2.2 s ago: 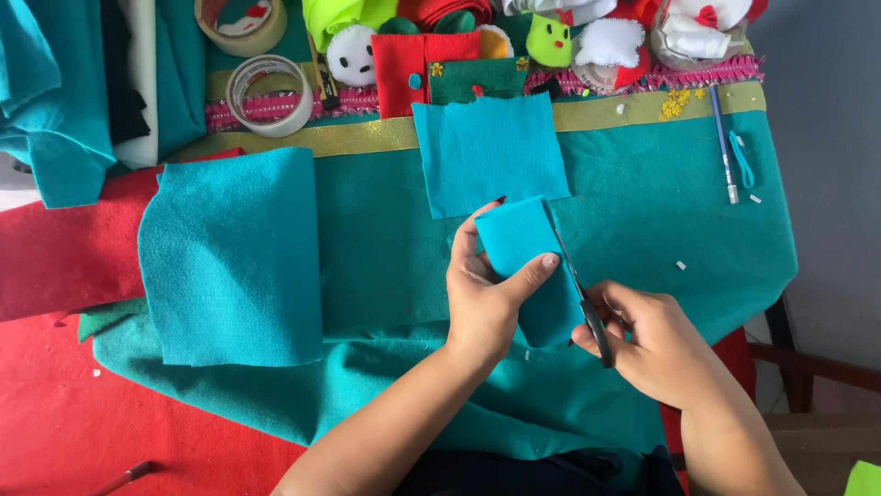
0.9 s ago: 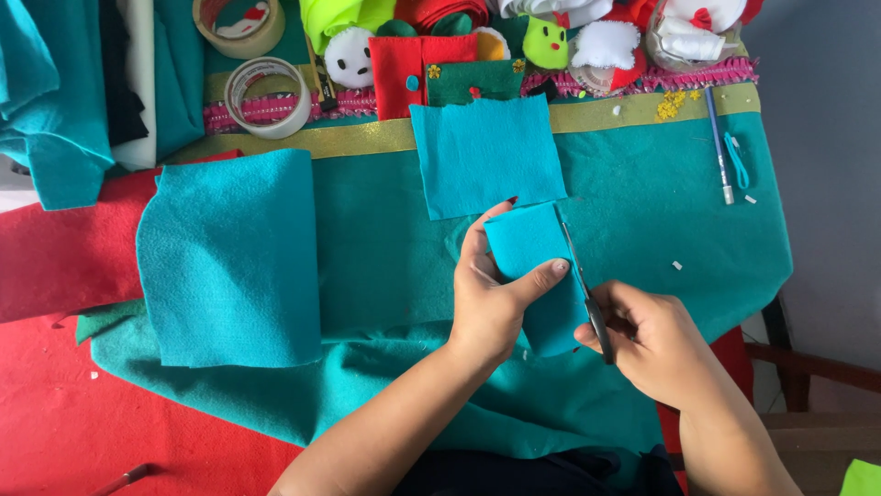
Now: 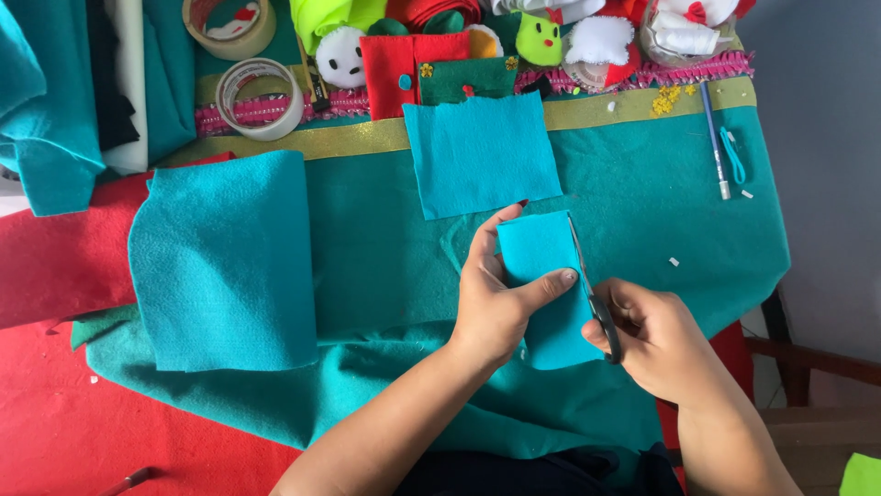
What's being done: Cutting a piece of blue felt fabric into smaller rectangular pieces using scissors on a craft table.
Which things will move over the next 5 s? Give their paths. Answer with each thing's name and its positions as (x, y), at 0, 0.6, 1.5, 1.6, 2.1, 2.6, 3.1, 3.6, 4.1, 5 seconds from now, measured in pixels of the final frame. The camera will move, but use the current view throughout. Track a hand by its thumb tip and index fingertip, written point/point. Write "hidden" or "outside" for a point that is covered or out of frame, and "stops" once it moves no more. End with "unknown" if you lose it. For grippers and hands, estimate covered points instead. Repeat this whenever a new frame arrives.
small folded blue felt piece: (551, 288) (558, 294) (530, 260) (526, 253) (494, 243) (495, 239) (523, 229) (525, 226) (531, 234) (533, 237)
black-handled scissors: (593, 298) (599, 294) (658, 198) (665, 193) stops
left hand: (570, 277)/(521, 211) (581, 283)/(532, 208) (538, 236)/(530, 222) (534, 228)/(531, 213) (517, 223)/(481, 193) (513, 214)/(450, 182) (499, 226)/(448, 177) (494, 229)/(474, 210) (499, 223)/(486, 215) (510, 254)/(515, 257)
right hand: (585, 326)/(610, 338) (592, 321)/(615, 334) (650, 229)/(659, 208) (614, 233)/(608, 222) (621, 198)/(619, 205) (760, 153)/(731, 153) (565, 217)/(570, 217) (580, 216)/(579, 229) (591, 208)/(581, 216) (607, 203)/(595, 203)

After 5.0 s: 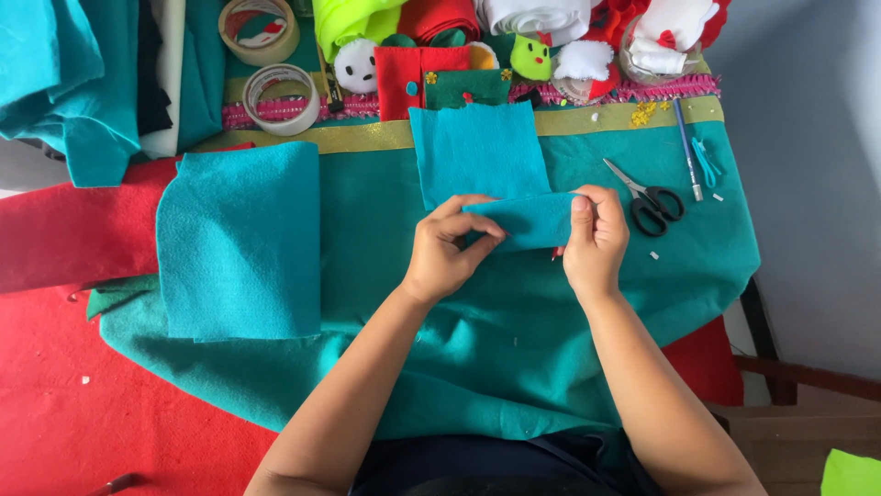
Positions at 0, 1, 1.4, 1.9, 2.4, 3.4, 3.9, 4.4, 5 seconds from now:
small folded blue felt piece: (522, 222) (540, 224) (510, 227) (504, 222) (511, 227) (512, 230) (513, 228) (513, 223) (513, 233)
left hand: (500, 233)/(504, 233) (519, 258)/(519, 236) (487, 251)/(488, 235) (480, 243)/(484, 228) (471, 235)/(490, 219) (469, 238)/(488, 235) (467, 240)/(483, 227) (465, 239)/(480, 225) (474, 245)/(491, 225)
right hand: (589, 195)/(578, 196) (546, 223)/(543, 232) (554, 230)/(550, 235) (545, 231)/(548, 219) (561, 202)/(559, 207) (559, 203)/(561, 209) (570, 205)/(567, 210) (608, 191)/(578, 195) (553, 209)/(553, 213)

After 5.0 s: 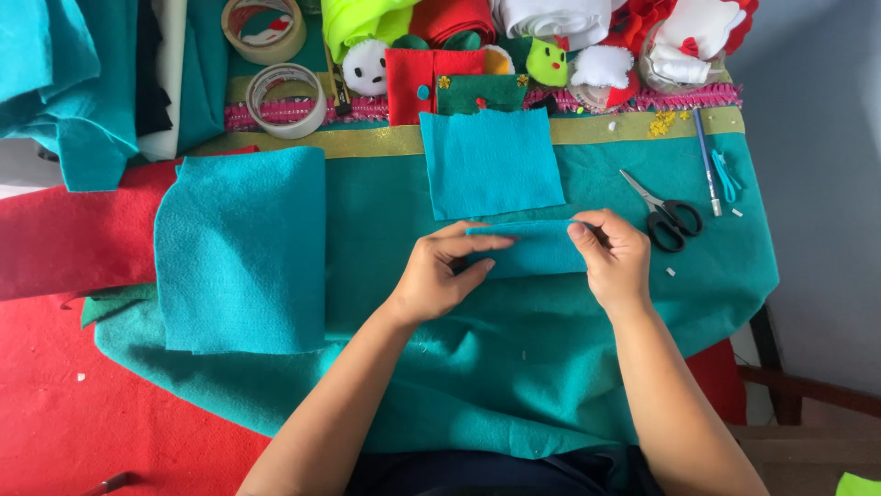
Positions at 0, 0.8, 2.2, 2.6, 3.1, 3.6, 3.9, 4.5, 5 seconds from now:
left hand: (487, 262)/(507, 242) (488, 261)/(517, 233) (501, 237)/(503, 234) (501, 238)/(504, 235) (503, 242)/(504, 238) (503, 244)/(505, 239) (502, 244)/(505, 240) (506, 249)/(504, 226) (493, 242)/(498, 212)
right hand: (569, 224)/(569, 228) (564, 231)/(566, 229) (553, 228)/(554, 225) (557, 224)/(557, 223) (556, 227)/(556, 223) (567, 225)/(568, 220) (611, 211)/(606, 206) (543, 237)/(543, 224) (567, 228)/(558, 229)

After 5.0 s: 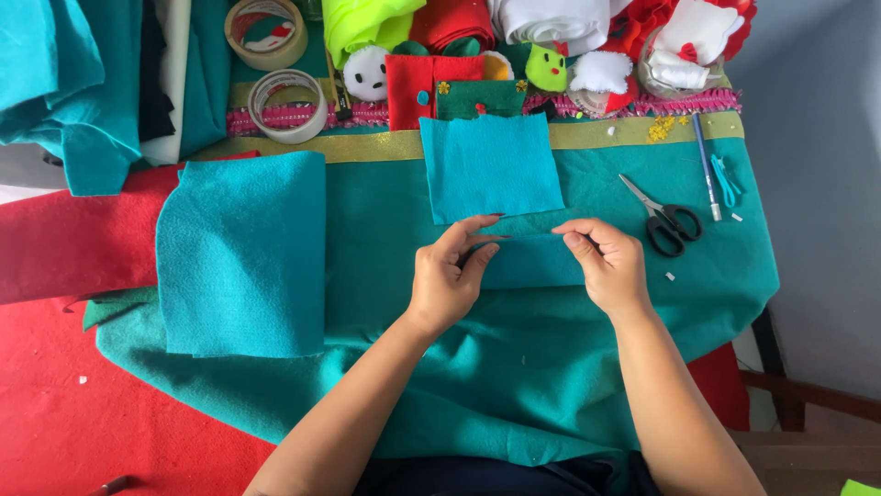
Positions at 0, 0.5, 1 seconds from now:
right hand: (566, 233)/(556, 234) (567, 233)/(558, 230) (621, 115)/(625, 116)

